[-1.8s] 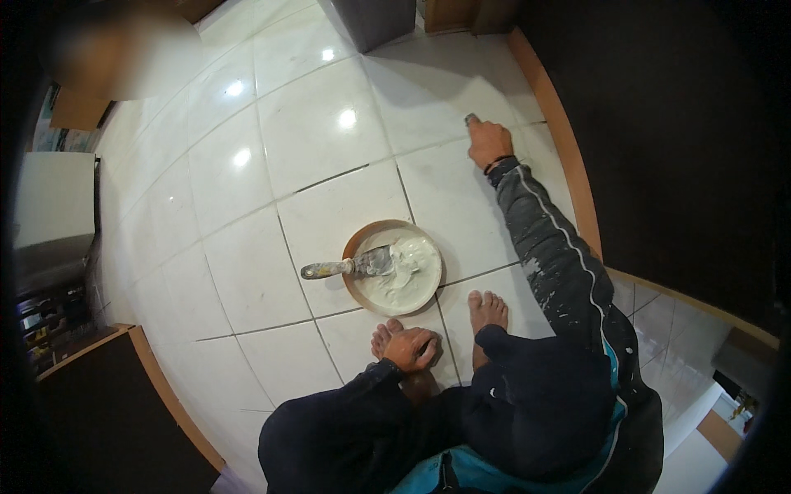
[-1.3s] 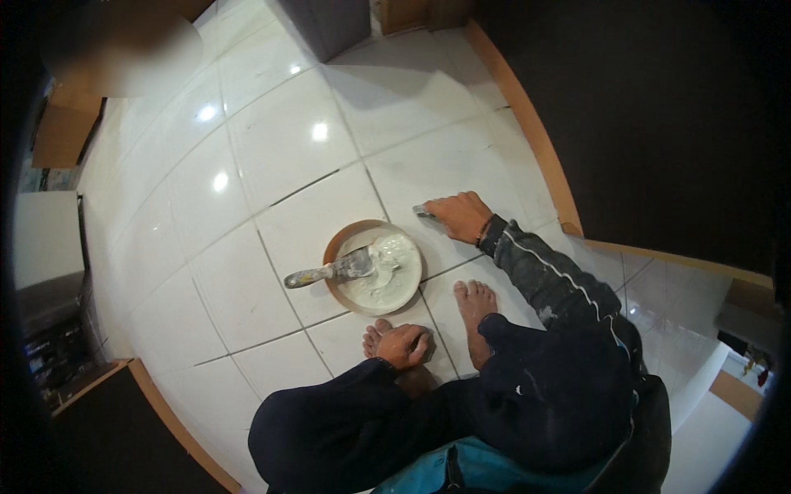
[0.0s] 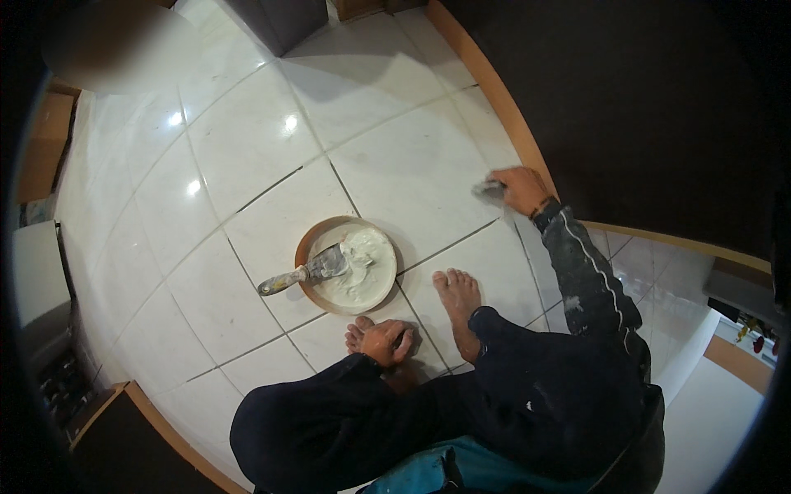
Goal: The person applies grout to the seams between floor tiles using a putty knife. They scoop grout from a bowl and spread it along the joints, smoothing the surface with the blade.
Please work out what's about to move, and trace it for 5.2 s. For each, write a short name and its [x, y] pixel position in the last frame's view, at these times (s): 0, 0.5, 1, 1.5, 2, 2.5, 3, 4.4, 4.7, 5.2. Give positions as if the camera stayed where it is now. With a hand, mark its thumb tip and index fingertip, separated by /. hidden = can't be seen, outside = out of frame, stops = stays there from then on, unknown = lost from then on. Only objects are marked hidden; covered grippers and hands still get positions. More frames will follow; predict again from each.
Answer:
grey grout-stained wiping pad: [489, 189] [425, 135] [507, 212] [475, 161] [468, 143] [507, 199] [505, 235] [532, 208] [520, 217] [525, 192]
right hand: [502, 187]/[487, 180] [440, 134]/[423, 133] [515, 216]/[504, 210] [492, 176]/[478, 159] [489, 147]/[472, 136] [521, 204]/[504, 194] [520, 246]/[507, 227] [535, 222]/[532, 200] [531, 232]/[517, 214] [532, 211]/[532, 192]

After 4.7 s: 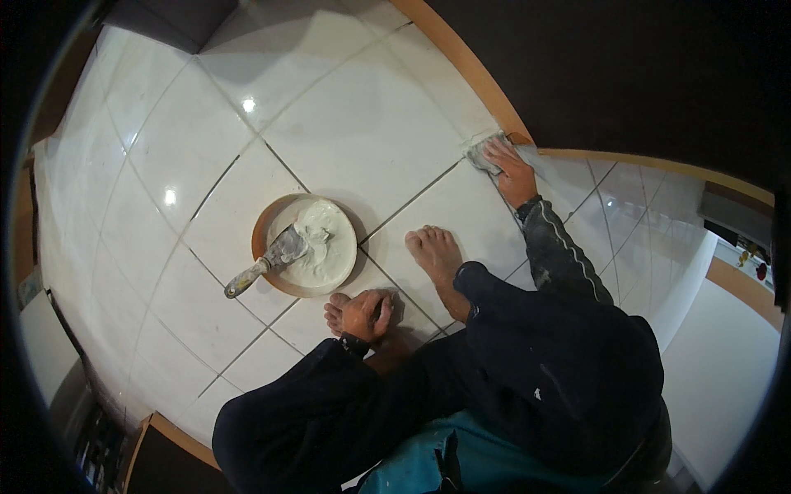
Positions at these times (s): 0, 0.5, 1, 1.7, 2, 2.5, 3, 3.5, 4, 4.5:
grey grout-stained wiping pad: [487, 153] [487, 125] [470, 141] [459, 155] [453, 167] [469, 151] [428, 171] [449, 161] [424, 221] [457, 274]
left hand: [386, 302]/[386, 297] [385, 301]/[384, 297] [385, 303]/[383, 297] [386, 302]/[385, 297] [381, 301]/[378, 296] [385, 300]/[384, 295] [386, 302]/[386, 297] [380, 309]/[379, 306] [379, 323]/[376, 317] [377, 305]/[371, 297]
right hand: [503, 167]/[483, 151] [499, 144]/[494, 124] [487, 161]/[474, 139] [474, 176]/[464, 156] [471, 185]/[454, 164] [483, 176]/[473, 156] [451, 193]/[429, 172] [461, 191]/[449, 167] [450, 246]/[437, 224] [451, 285]/[452, 263]

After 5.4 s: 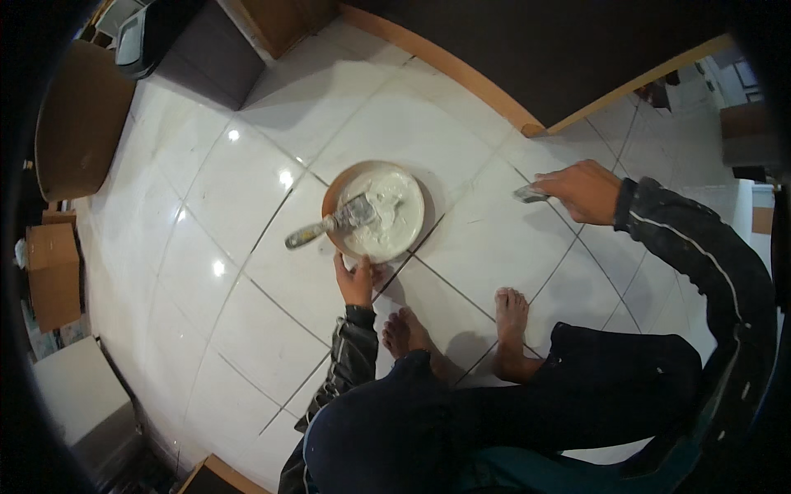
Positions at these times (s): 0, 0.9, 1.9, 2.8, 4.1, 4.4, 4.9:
grey grout-stained wiping pad: [531, 193] [400, 310] [417, 271] [455, 266] [426, 269] stops
round bowl of white grout with putty knife: [373, 211] [379, 195] stops
left hand: [365, 254]/[349, 243] [435, 368]/[435, 358] [437, 366]/[435, 360] [435, 362]/[431, 356] [410, 306]/[412, 283] [412, 308]/[415, 284] [406, 303]/[406, 294]
right hand: [560, 194]/[535, 186] [416, 319]/[401, 304] [433, 289]/[425, 272] [480, 272]/[459, 262] [443, 285]/[430, 264] stops

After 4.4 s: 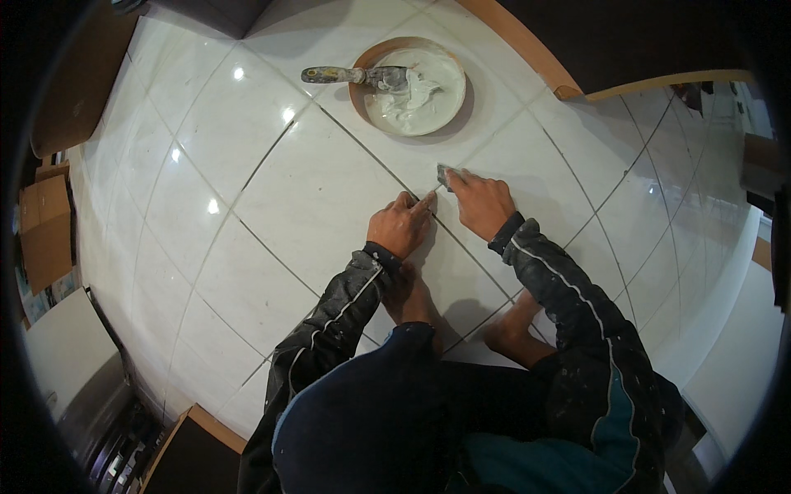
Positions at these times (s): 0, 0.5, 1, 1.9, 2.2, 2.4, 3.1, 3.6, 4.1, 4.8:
grey grout-stained wiping pad: [445, 175] [445, 176] [446, 176] [446, 176] [444, 195] [437, 222] [514, 115] [464, 161] [447, 182] [500, 125]
left hand: [424, 221]/[433, 193] [418, 214]/[420, 204] [415, 221]/[414, 216] [334, 168]/[332, 163] [315, 178]/[312, 169] [327, 199]/[322, 200] [432, 294]/[437, 287] [452, 303]/[436, 291] [446, 305]/[448, 291] [445, 307]/[446, 294]
right hand: [464, 197]/[453, 172] [464, 196]/[456, 177] [464, 196]/[454, 175] [462, 197]/[454, 172] [445, 216]/[438, 191] [443, 237]/[431, 214] [529, 133]/[520, 117] [475, 181]/[471, 167] [461, 203]/[443, 187] [518, 143]/[506, 127]

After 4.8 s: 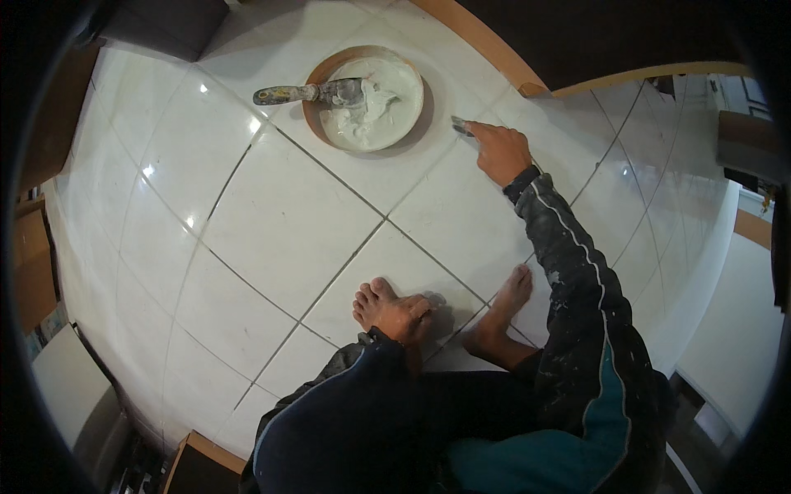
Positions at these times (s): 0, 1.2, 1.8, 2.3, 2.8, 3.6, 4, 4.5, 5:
grey grout-stained wiping pad: [462, 127] [476, 115] [488, 108] [436, 149] [409, 217] [497, 136] [502, 101] [523, 156] [528, 128]
left hand: [420, 316]/[421, 303] [422, 313]/[412, 297] [421, 312]/[419, 300] [416, 309]/[413, 298] [422, 311]/[407, 291] [424, 313]/[418, 299] [417, 311]/[412, 297] [420, 312]/[423, 304] [420, 312]/[417, 299]
right hand: [481, 144]/[468, 129] [498, 135]/[483, 109] [502, 132]/[490, 109] [451, 171]/[447, 160] [407, 237]/[406, 227] [500, 154]/[501, 133] [522, 120]/[506, 102] [542, 162]/[526, 153] [538, 145]/[526, 125]

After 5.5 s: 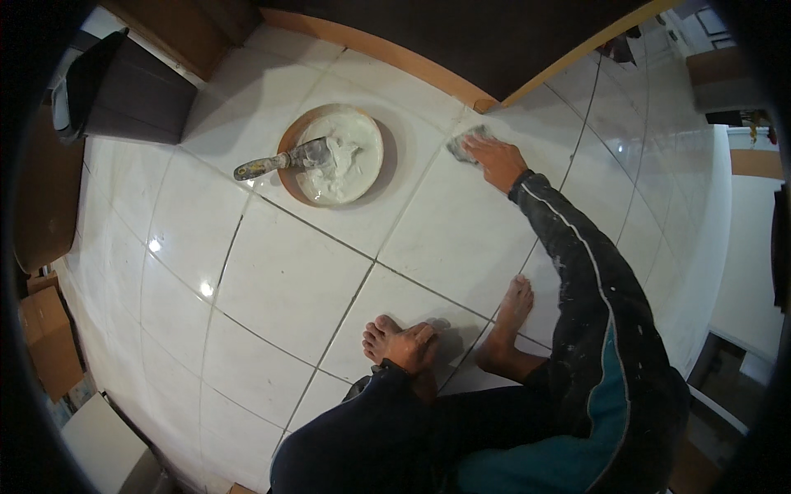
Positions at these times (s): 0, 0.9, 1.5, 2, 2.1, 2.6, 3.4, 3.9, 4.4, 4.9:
grey grout-stained wiping pad: [467, 144] [486, 159] [500, 166] [482, 161] [483, 161] [548, 212] [515, 182] [552, 210] [555, 233] [563, 179]
right hand: [486, 158]/[467, 143] [509, 168]/[488, 161] [508, 188]/[504, 165] [504, 167]/[484, 162] [502, 166]/[483, 163] [567, 220]/[549, 212] [530, 188]/[515, 180] [563, 219]/[548, 210] [566, 243]/[554, 229] [566, 190]/[563, 171]

